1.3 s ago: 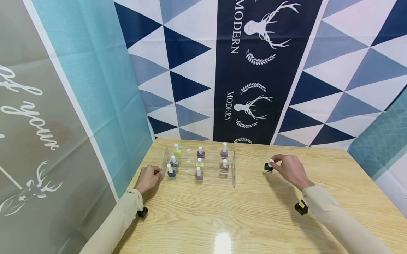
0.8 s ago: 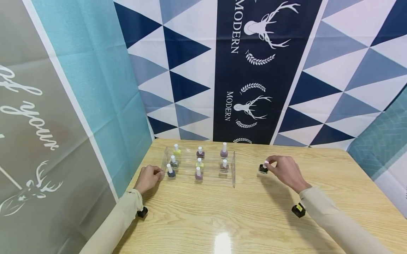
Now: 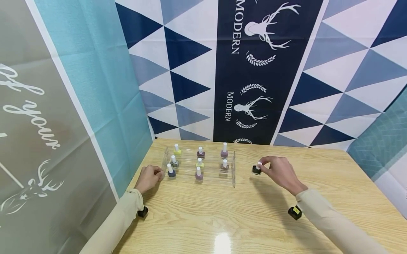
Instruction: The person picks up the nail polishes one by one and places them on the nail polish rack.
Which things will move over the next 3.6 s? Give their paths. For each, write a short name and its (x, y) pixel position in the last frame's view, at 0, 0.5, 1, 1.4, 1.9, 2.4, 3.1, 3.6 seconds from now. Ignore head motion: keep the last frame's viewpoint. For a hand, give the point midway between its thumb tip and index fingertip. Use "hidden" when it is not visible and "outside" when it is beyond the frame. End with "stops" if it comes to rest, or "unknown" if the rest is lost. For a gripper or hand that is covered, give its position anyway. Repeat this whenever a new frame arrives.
black nail polish bottle: (257, 169) (253, 170) (249, 171) (243, 171) (236, 172) (228, 173) (226, 175) (225, 178)
right hand: (265, 166) (262, 167) (257, 168) (252, 168) (245, 169) (237, 170) (233, 172) (233, 174)

